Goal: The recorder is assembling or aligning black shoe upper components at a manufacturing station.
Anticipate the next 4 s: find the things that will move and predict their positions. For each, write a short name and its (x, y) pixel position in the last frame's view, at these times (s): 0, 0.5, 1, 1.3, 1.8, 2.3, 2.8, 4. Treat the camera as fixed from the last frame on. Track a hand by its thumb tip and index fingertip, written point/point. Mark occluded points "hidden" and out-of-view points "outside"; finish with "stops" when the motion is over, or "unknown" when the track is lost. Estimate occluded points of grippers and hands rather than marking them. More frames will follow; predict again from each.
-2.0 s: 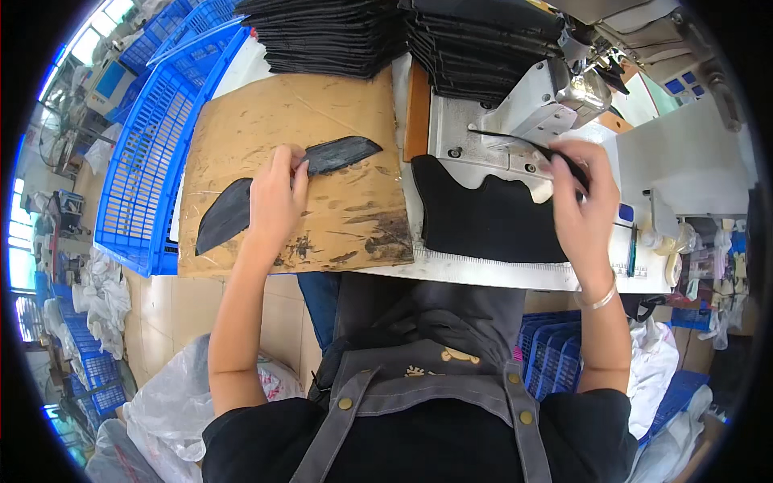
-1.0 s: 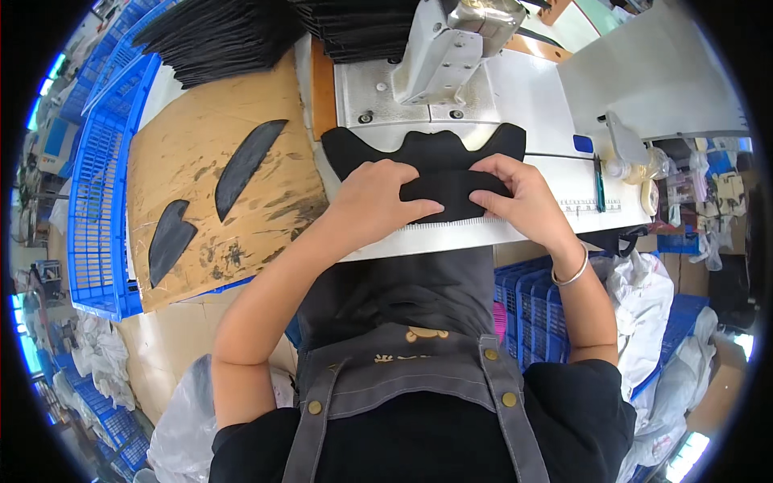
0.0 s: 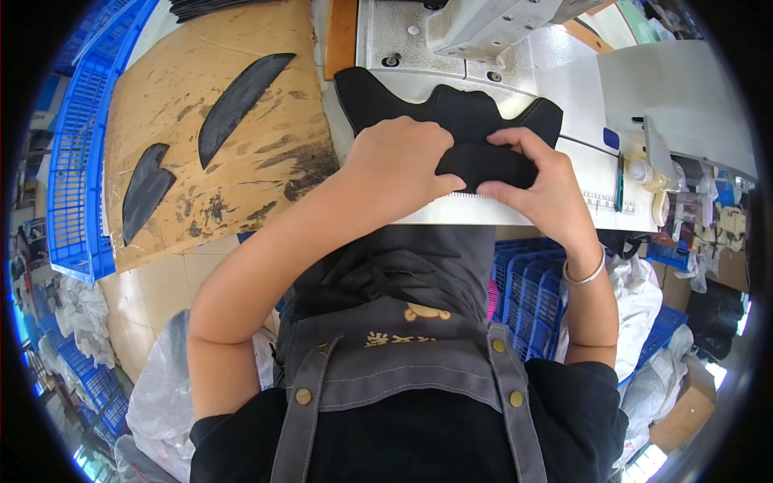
black crescent reinforcement piece: (471, 167) (454, 164) (457, 164) (493, 160) (476, 165) (482, 167) hidden hidden
black scalloped shoe upper panel: (461, 129) (461, 129) (461, 129) (461, 129) (461, 129) (461, 129) (490, 124) hidden
left hand: (459, 189)/(433, 149) (427, 164)/(402, 153) (426, 168)/(404, 153) (448, 205)/(451, 142) (461, 232)/(493, 171) (461, 233)/(491, 174) (440, 153)/(477, 101) (261, 76)/(254, 63)
right hand: (484, 184)/(495, 138) (480, 187)/(496, 134) (481, 185)/(496, 133) (484, 184)/(496, 132) (517, 170)/(518, 144) (514, 184)/(518, 152) (527, 159)/(542, 135) (504, 177)/(508, 171)

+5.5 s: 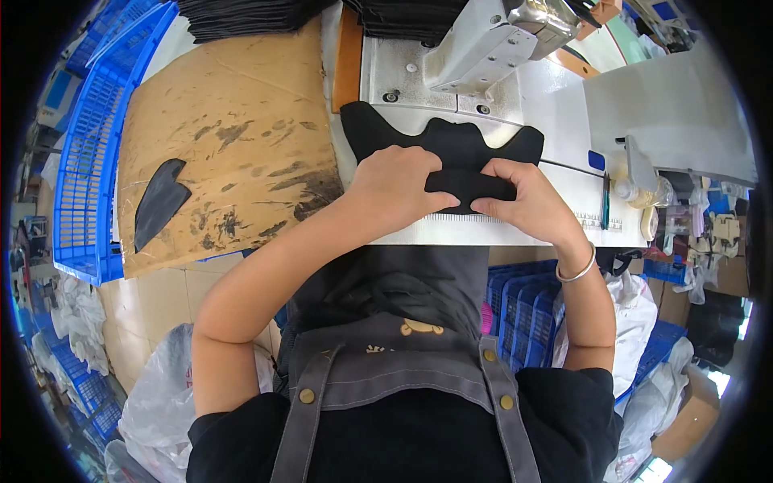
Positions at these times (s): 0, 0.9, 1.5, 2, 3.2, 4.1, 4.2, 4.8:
black crescent reinforcement piece: (457, 191) (448, 190) (442, 189) (471, 190) (473, 190) hidden hidden hidden
black scalloped shoe upper panel: (448, 157) (448, 157) (448, 157) (448, 157) (448, 157) (454, 158) (463, 154) (426, 172)
left hand: (453, 205)/(427, 178) (445, 200)/(421, 172) (424, 197)/(399, 184) (453, 257)/(470, 187) (450, 261)/(480, 201) (446, 204)/(457, 160) (445, 198)/(459, 154) (377, 209)/(387, 156)
right hand: (476, 208)/(483, 190) (464, 210)/(476, 179) (469, 211)/(479, 178) (471, 205)/(487, 177) (504, 199)/(514, 196) (499, 196)/(505, 167) (500, 192)/(509, 163) (485, 209)/(470, 180)

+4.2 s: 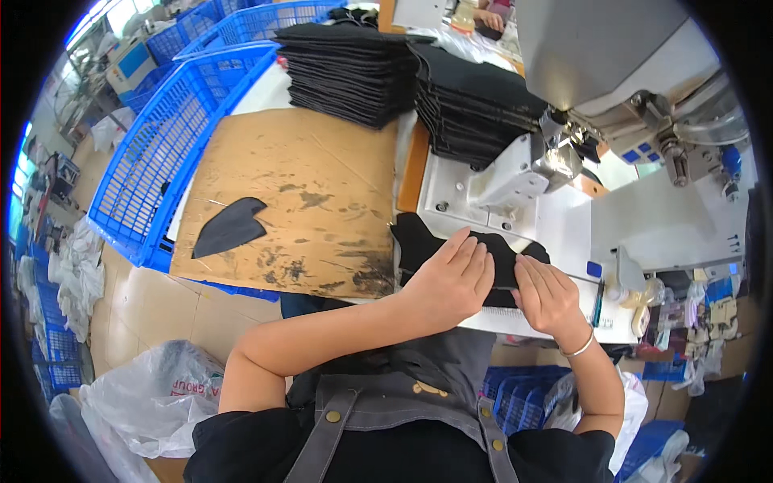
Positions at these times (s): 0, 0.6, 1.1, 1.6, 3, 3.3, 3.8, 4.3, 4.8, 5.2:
black scalloped shoe upper panel: (488, 256) (460, 266) outside (352, 36) hidden hidden hidden hidden hidden hidden
black crescent reinforcement piece: (225, 221) (225, 221) (225, 221) (236, 209) (505, 271) (563, 293) (470, 278) (475, 284) stops
black crescent reinforcement piece: (236, 237) (236, 237) (236, 237) (236, 237) (281, 208) (335, 243) (329, 239) stops
left hand: (469, 287)/(485, 256) (424, 284)/(439, 249) (305, 2)/outside (255, 201)/(253, 187) (294, 221)/(277, 188) (327, 233)/(323, 213) (458, 276)/(455, 257) (466, 290)/(447, 271) stops
right hand: (511, 288)/(520, 266) (498, 297)/(490, 274) (494, 312)/(490, 290) (503, 317)/(494, 296) (484, 282)/(495, 267) (559, 298)/(570, 280) (486, 291)/(484, 279) (489, 297)/(499, 285) (488, 299)/(499, 284) (482, 302)/(497, 282)

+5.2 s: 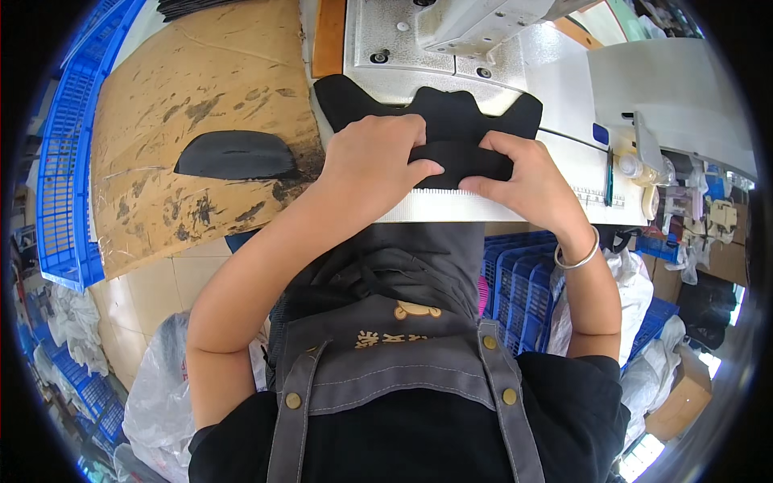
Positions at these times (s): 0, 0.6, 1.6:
black crescent reinforcement piece: (452, 164) (439, 164) (467, 166)
left hand: (438, 170)/(403, 148) (414, 165)/(387, 152) (453, 239)/(467, 160)
right hand: (465, 185)/(481, 154) (462, 187)/(482, 153) (501, 166)/(513, 169)

